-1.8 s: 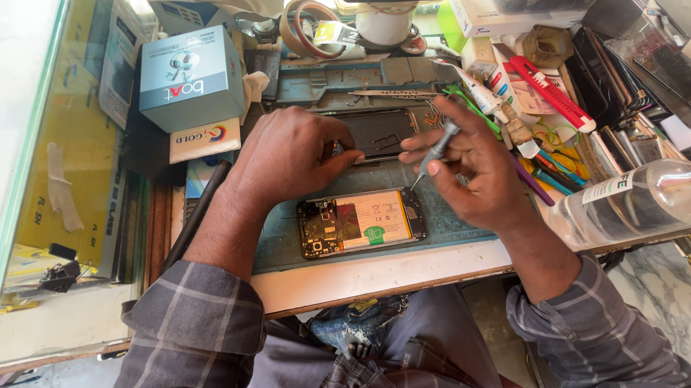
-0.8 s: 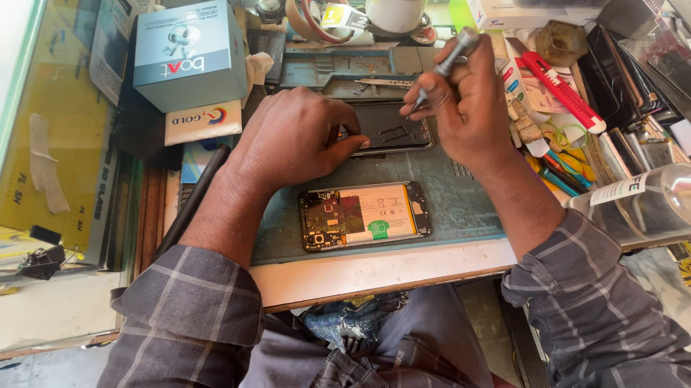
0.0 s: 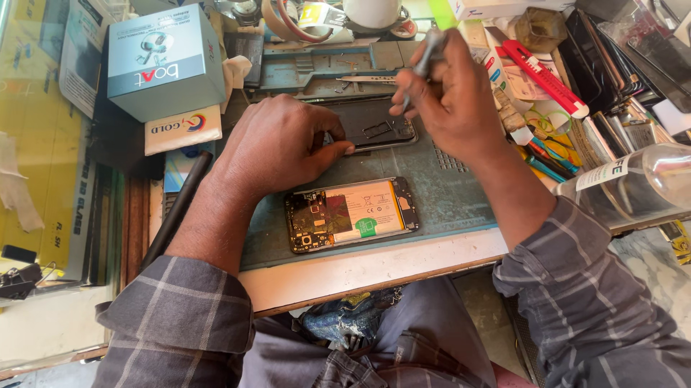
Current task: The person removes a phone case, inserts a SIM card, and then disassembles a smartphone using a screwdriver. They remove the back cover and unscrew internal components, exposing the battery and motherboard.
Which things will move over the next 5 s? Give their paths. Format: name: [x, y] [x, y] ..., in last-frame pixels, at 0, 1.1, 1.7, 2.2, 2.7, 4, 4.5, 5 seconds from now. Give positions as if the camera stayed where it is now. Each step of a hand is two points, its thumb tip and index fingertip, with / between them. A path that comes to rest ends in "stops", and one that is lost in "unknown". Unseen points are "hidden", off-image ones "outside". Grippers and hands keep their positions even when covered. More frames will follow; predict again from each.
grey precision screwdriver: [422, 68] [406, 129] [403, 134] [402, 132] [398, 140] [401, 132] stops
left hand: [349, 153]/[336, 143] [334, 150]/[319, 143] [334, 148]/[320, 142] [335, 145]/[321, 140] [331, 144]/[321, 137] [328, 139]/[318, 133] [329, 139]/[319, 133] [330, 138]/[314, 134]
right hand: [404, 75]/[417, 57] [388, 144]/[400, 105] [384, 153]/[397, 113] [388, 148]/[377, 97] [395, 155]/[377, 116] [415, 137]/[380, 93] [421, 130]/[384, 95] [391, 148]/[382, 71]

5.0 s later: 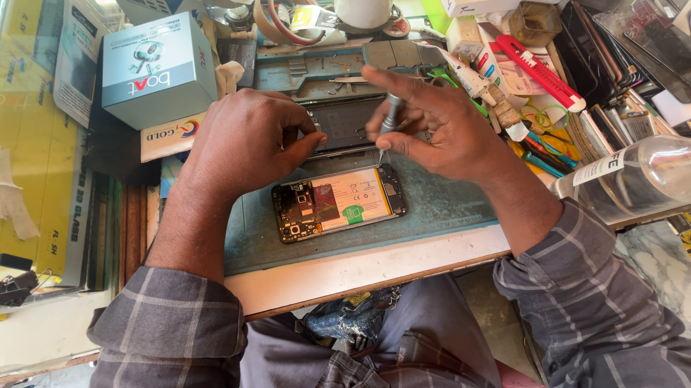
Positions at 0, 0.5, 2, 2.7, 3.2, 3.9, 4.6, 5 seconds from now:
grey precision screwdriver: [388, 127] [405, 97] [420, 74] [388, 143] [388, 144] stops
left hand: [318, 139]/[302, 136] [318, 138]/[303, 135] [318, 140]/[303, 137] [335, 172]/[322, 156] [333, 170]/[318, 154] [331, 163]/[319, 150] stops
right hand: [379, 148]/[366, 71] [395, 116]/[393, 66] [410, 65]/[421, 51] [379, 162]/[368, 118] [378, 165]/[372, 126] [382, 165]/[357, 125] [415, 147]/[357, 115] [410, 147]/[357, 117]

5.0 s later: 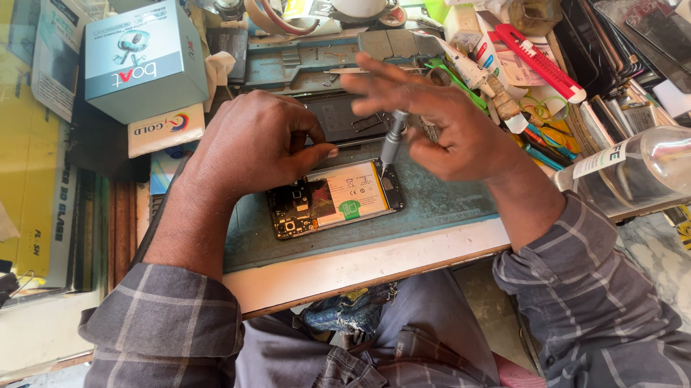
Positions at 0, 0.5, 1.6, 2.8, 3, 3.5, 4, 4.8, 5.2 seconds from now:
grey precision screwdriver: [392, 141] [391, 141] [392, 132] [420, 68] [419, 67] [404, 100] [388, 131] [393, 139] [399, 134]
right hand: [411, 140]/[356, 109] [408, 141]/[357, 108] [388, 151]/[364, 92] [402, 71]/[426, 44] [407, 65]/[425, 43] [391, 115]/[399, 85] [379, 153]/[366, 106] [389, 158]/[377, 132] [383, 161]/[388, 115]

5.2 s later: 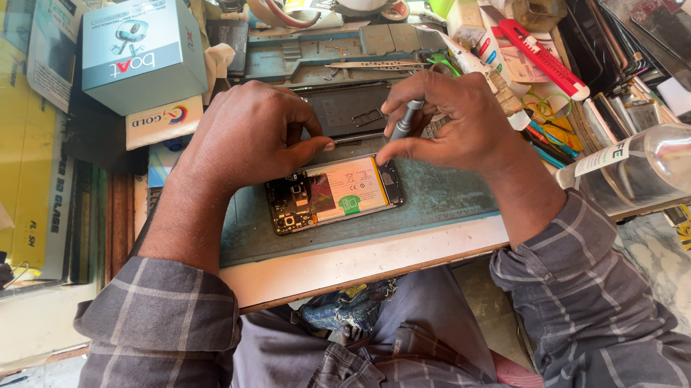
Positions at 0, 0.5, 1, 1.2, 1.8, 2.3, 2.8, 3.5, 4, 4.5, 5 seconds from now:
grey precision screwdriver: [402, 129] [409, 131] [399, 130] [394, 140] [395, 128] [396, 127] [395, 128] [400, 112] [424, 65] [432, 57] [401, 125]
left hand: [323, 148]/[311, 135] [324, 148]/[310, 135] [323, 148]/[310, 136] [322, 147]/[309, 135] [323, 147]/[309, 133] [323, 147]/[309, 133] [323, 144]/[308, 133] [322, 144]/[307, 132] [322, 143]/[306, 132] [323, 143]/[306, 133] [325, 164]/[310, 139]
right hand: [385, 157]/[391, 110] [385, 158]/[412, 116] [388, 154]/[381, 118] [398, 156]/[368, 127] [411, 136]/[363, 101] [409, 132]/[367, 94] [410, 129]/[370, 94] [400, 130]/[386, 44] [406, 64]/[413, 52] [421, 52]/[423, 46] [394, 149]/[394, 119]

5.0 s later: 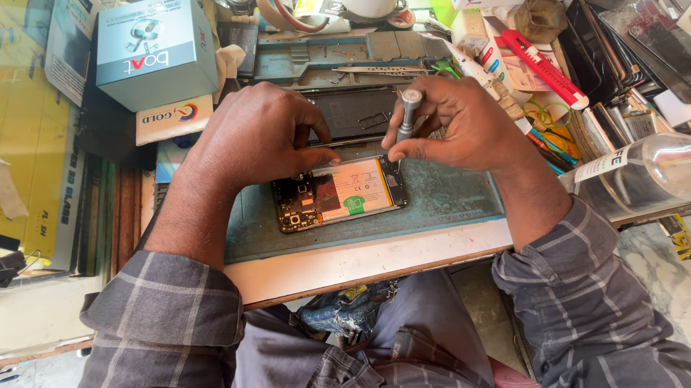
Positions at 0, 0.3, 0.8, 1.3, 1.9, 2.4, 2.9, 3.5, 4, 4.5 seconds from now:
grey precision screwdriver: [406, 128] [403, 132] [405, 133] [407, 134] [409, 134] [407, 129] [412, 115] [429, 72] [426, 94] [401, 140]
left hand: [331, 165]/[317, 140] [330, 161]/[317, 137] [330, 155]/[317, 137] [330, 152]/[316, 138] [330, 152]/[316, 138] [330, 151]/[316, 137] [326, 149]/[314, 135] [328, 148]/[315, 137] [339, 196]/[327, 147] [347, 232]/[355, 156]
right hand: [398, 151]/[399, 122] [394, 157]/[397, 129] [409, 153]/[382, 109] [417, 142]/[380, 116] [430, 134]/[379, 114] [393, 165]/[375, 98] [411, 133]/[394, 67] [416, 72]/[423, 64] [410, 114]/[415, 93] [395, 169]/[375, 116]

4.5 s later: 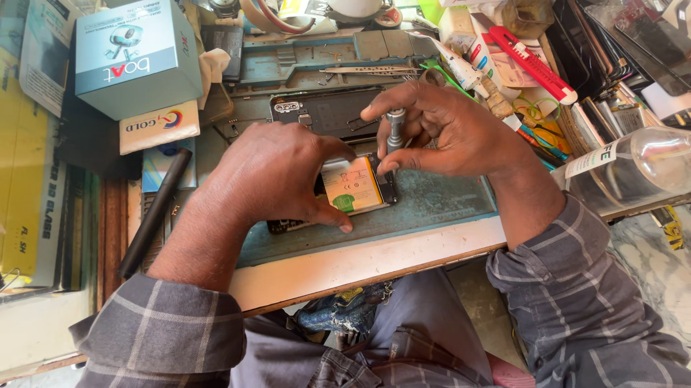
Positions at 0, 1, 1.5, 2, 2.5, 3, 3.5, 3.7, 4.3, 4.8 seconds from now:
grey precision screwdriver: [395, 140] [399, 136] [404, 137] [413, 139] [405, 137] [404, 138] [406, 137] [407, 139] [393, 142] [401, 137]
opened smartphone with exposed battery: [329, 193] [327, 180] stops
left hand: [343, 234]/[349, 157] [336, 222]/[342, 150] [328, 149]/[316, 127] [309, 139]/[306, 126] stops
right hand: [390, 170]/[368, 116] [385, 165]/[387, 120] [390, 165]/[394, 123] [404, 164]/[396, 133] [397, 143]/[386, 109] [391, 146]/[389, 111] [389, 164]/[405, 121] [386, 160]/[407, 124] [389, 161]/[363, 107] [389, 158]/[387, 121]

